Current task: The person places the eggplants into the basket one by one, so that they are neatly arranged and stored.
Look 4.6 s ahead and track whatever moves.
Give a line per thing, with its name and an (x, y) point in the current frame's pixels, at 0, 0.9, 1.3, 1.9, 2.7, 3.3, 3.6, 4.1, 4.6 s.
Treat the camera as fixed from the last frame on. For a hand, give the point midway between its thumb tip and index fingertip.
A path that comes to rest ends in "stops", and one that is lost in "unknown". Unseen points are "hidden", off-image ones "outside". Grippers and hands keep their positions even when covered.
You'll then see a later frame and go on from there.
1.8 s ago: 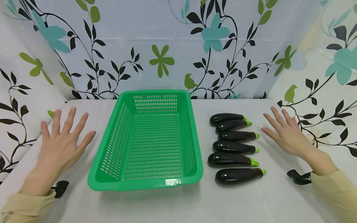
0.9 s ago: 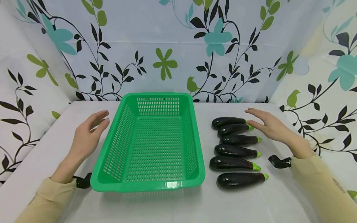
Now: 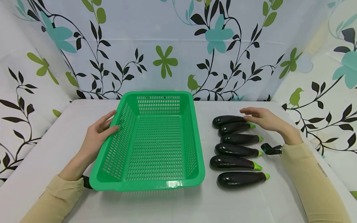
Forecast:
slender dark purple eggplant: (230, 120) (229, 120) (230, 120) (230, 120) (227, 109) (217, 108) (214, 109) (205, 109) (195, 108)
right hand: (239, 114) (233, 118) (235, 119) (237, 119) (236, 110) (228, 110) (225, 111) (216, 112) (205, 109)

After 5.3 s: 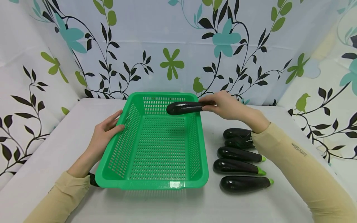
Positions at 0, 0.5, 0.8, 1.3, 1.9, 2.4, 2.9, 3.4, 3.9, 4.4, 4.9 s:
slender dark purple eggplant: (187, 108) (172, 104) (164, 102) (159, 103) (160, 112) (161, 116) (162, 117) stops
right hand: (198, 107) (181, 102) (173, 101) (166, 103) (166, 110) (167, 114) (168, 116) (168, 117) (167, 117) (162, 112) (165, 105)

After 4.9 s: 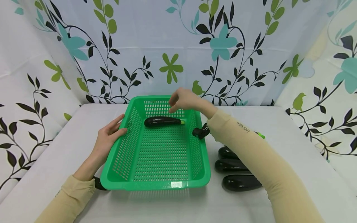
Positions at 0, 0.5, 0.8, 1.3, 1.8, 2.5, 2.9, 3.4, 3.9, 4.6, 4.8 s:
right hand: (166, 108) (178, 107) (189, 108) (211, 113) (227, 121) (237, 128) (241, 128) (242, 131) stops

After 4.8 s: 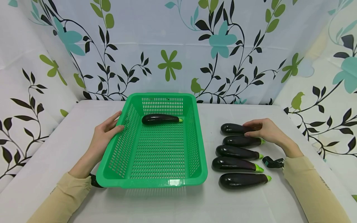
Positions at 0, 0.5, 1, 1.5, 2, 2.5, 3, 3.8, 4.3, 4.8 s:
dark purple eggplant: (240, 129) (240, 128) (239, 122) (233, 115) (226, 109) (214, 103) (197, 98) (173, 99) (162, 101) (152, 107)
right hand: (240, 130) (240, 130) (240, 123) (235, 116) (228, 109) (217, 104) (201, 99) (177, 99) (166, 101) (155, 107)

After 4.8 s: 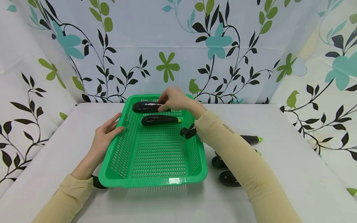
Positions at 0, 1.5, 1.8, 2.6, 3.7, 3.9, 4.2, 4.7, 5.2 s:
dark purple eggplant: (152, 107) (157, 126) (157, 125) (158, 128) stops
right hand: (155, 107) (158, 124) (158, 124) (158, 123) (157, 117) (160, 114) (167, 110) (190, 108) (208, 115)

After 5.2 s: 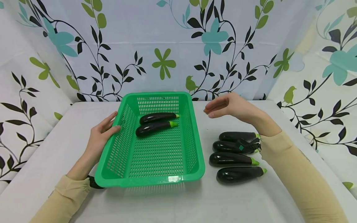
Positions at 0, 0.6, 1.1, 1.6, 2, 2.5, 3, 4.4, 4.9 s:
dark purple eggplant: (238, 136) (238, 136) (238, 136) (238, 136) (238, 136) (238, 136) (239, 135) (237, 129) (235, 127)
right hand: (204, 112) (221, 123) (235, 128) (236, 130) (238, 129) (238, 130) (239, 132) (238, 132) (236, 129)

